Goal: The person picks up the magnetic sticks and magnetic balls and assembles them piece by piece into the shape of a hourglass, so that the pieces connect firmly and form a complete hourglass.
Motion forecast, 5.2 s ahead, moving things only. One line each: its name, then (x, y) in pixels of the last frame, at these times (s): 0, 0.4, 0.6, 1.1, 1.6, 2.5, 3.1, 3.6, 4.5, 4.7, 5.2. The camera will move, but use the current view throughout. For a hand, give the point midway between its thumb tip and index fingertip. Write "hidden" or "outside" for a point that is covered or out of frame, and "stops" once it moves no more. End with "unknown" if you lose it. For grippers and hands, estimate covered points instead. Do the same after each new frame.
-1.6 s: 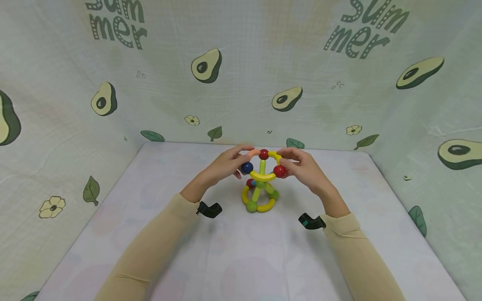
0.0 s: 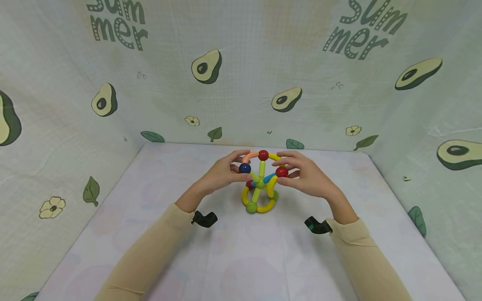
yellow curved magnetic stick: (270, 186) (270, 186) (270, 186) (268, 180) (267, 179) (267, 180) (264, 179) (263, 176) stops
right hand: (277, 175) (275, 180) (275, 182) (274, 181) (274, 181) (272, 184) (271, 182) (270, 181) (268, 178) (268, 178) (271, 170)

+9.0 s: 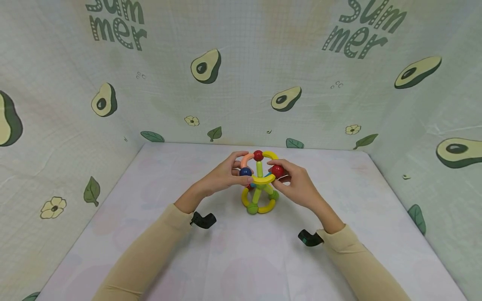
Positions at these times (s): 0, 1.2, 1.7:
right hand: (272, 173) (278, 160) (277, 164)

